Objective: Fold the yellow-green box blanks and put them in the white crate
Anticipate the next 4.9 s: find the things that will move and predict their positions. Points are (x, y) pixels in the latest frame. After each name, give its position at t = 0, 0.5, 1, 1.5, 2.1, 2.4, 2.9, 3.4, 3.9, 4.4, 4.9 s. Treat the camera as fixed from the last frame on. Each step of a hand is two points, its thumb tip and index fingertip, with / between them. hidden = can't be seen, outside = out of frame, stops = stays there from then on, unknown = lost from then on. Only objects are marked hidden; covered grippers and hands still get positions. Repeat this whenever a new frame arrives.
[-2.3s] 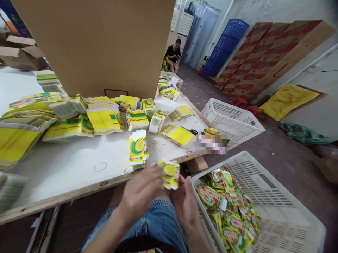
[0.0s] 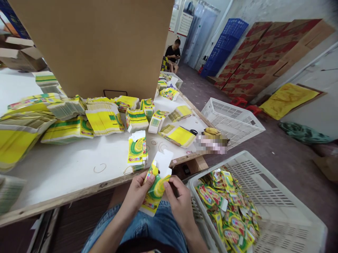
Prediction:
yellow-green box blank: (157, 186) (164, 183) (166, 192) (170, 198) (167, 193) (164, 192) (164, 191) (184, 189) hidden hidden hidden
yellow-green box blank: (137, 148) (137, 148) (137, 148) (137, 148) (137, 148) (137, 148) (137, 148) (137, 148) (138, 146) (165, 181) (164, 183)
left hand: (159, 175)/(161, 176) (162, 181)/(157, 165) (164, 186)/(165, 169) (169, 196)/(169, 183) (165, 188)/(166, 174) (162, 185)/(164, 170) (163, 185)/(164, 170) (159, 179)/(161, 166) (134, 163)/(140, 159) (160, 183)/(160, 164) (162, 181)/(168, 174)
right hand: (166, 182)/(163, 185) (172, 178)/(174, 168) (177, 180)/(173, 171) (177, 178)/(172, 182) (178, 179)/(170, 174) (169, 181)/(169, 172) (167, 182)/(170, 172) (191, 177)/(192, 173) (178, 174)/(174, 174) (174, 178)/(170, 177) (168, 183)/(165, 184)

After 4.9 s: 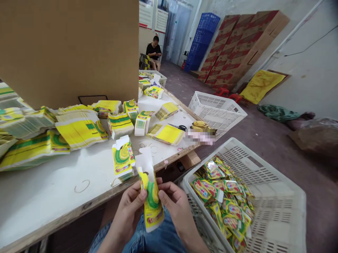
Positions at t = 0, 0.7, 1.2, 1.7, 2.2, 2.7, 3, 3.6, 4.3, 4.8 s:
yellow-green box blank: (151, 193) (147, 197) (151, 199) (153, 199) (158, 197) (159, 195) (168, 209) (165, 200) (198, 200) hidden
left hand: (149, 191)/(157, 180) (152, 188)/(156, 182) (157, 198)/(160, 185) (164, 215)/(164, 186) (163, 205)/(167, 198) (158, 195)/(152, 180) (168, 207)/(164, 193) (165, 198)/(165, 185) (156, 189)/(155, 173) (127, 171)/(127, 162)
right hand: (157, 191)/(155, 191) (158, 197)/(155, 181) (156, 205)/(156, 207) (156, 206)/(152, 213) (162, 203)/(170, 182) (167, 193)/(169, 181) (175, 191)/(173, 199) (174, 191)/(168, 185) (197, 187)/(194, 184) (155, 198)/(153, 194)

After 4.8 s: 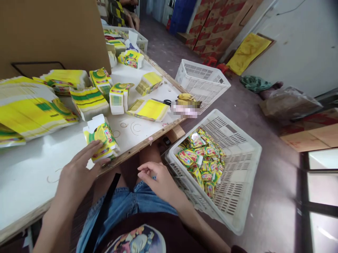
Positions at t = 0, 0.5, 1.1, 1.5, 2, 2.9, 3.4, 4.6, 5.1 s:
yellow-green box blank: (100, 139) (141, 161) (143, 173) (144, 171) (145, 169) (149, 180) (151, 185) hidden hidden
yellow-green box blank: hidden (98, 137) (98, 137) (98, 137) (98, 137) (98, 137) (98, 137) (81, 137) (135, 176)
left hand: (104, 155)/(103, 145) (129, 180)/(139, 172) (140, 175)/(145, 160) (139, 170)/(144, 163) (141, 173)/(131, 156) (147, 178)/(146, 162) (150, 181)/(150, 164) (86, 156)/(83, 166) (128, 176)/(142, 159)
right hand: (138, 174)/(136, 171) (156, 159)/(146, 157) (147, 171)/(148, 170) (145, 174)/(145, 176) (150, 170)/(153, 154) (152, 172)/(149, 161) (154, 167)/(150, 163) (141, 164)/(138, 163) (140, 172)/(143, 168)

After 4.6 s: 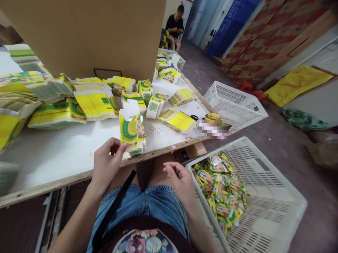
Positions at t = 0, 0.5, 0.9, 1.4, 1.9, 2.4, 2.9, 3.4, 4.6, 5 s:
yellow-green box blank: (130, 128) (162, 174) (161, 174) (167, 173) (169, 186) (166, 184) (220, 181) (208, 181) stops
yellow-green box blank: hidden (135, 132) (135, 132) (135, 132) (135, 132) (135, 132) (135, 132) (138, 138) (162, 178) (160, 175)
left hand: (129, 144)/(124, 151) (160, 171)/(170, 161) (161, 168)/(167, 165) (165, 173)/(164, 159) (169, 179)/(169, 164) (169, 177)/(168, 164) (138, 147)/(130, 132) (133, 147)/(131, 141) (163, 172)/(167, 178) (159, 163)/(168, 169)
right hand: (167, 166)/(163, 164) (165, 173)/(166, 170) (165, 175)/(164, 172) (174, 172)/(174, 159) (184, 166)/(181, 164) (170, 174)/(170, 166) (210, 171)/(213, 168) (175, 161)/(172, 156) (169, 177)/(167, 169) (168, 175)/(166, 165)

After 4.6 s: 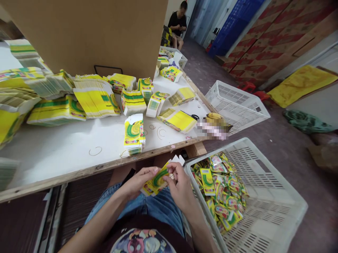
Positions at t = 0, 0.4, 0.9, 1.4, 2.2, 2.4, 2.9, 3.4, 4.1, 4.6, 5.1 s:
yellow-green box blank: (160, 178) (158, 174) (162, 174) (167, 171) (167, 179) (167, 183) (208, 176) hidden hidden hidden hidden
yellow-green box blank: (134, 130) (134, 130) (134, 130) (134, 130) (134, 130) (134, 130) (134, 130) (146, 133) (162, 173) (165, 167) (168, 182)
left hand: (161, 171)/(166, 178) (157, 163)/(166, 169) (163, 169)/(167, 169) (165, 175)/(161, 154) (165, 178)/(169, 165) (168, 180)/(170, 164) (151, 154)/(147, 141) (136, 147)/(133, 152) (164, 174)/(170, 171) (163, 167)/(159, 153) (168, 182)/(166, 162)
right hand: (168, 176)/(166, 168) (167, 175)/(165, 164) (167, 170)/(171, 163) (175, 170)/(180, 155) (174, 174)/(171, 164) (171, 174)/(173, 164) (206, 168)/(207, 165) (176, 163)/(177, 152) (170, 167)/(172, 160) (172, 165)/(174, 159) (179, 168)/(175, 166)

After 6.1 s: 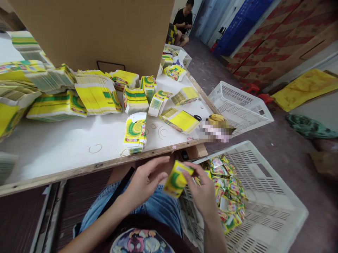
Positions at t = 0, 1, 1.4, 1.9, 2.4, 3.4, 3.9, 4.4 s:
yellow-green box blank: (136, 129) (170, 168) (155, 178) (164, 173) (167, 182) (180, 180) hidden hidden
left hand: (165, 172)/(168, 158) (162, 177)/(160, 179) (160, 167)/(166, 165) (162, 174)/(161, 154) (168, 184)/(164, 161) (163, 172)/(166, 157) (128, 140)/(124, 144) (119, 139)/(117, 146)
right hand: (189, 170)/(187, 164) (169, 168)/(178, 155) (172, 169)/(180, 156) (174, 171)/(177, 157) (176, 172)/(174, 164) (191, 170)/(190, 165) (186, 163)/(186, 160) (175, 163)/(173, 160)

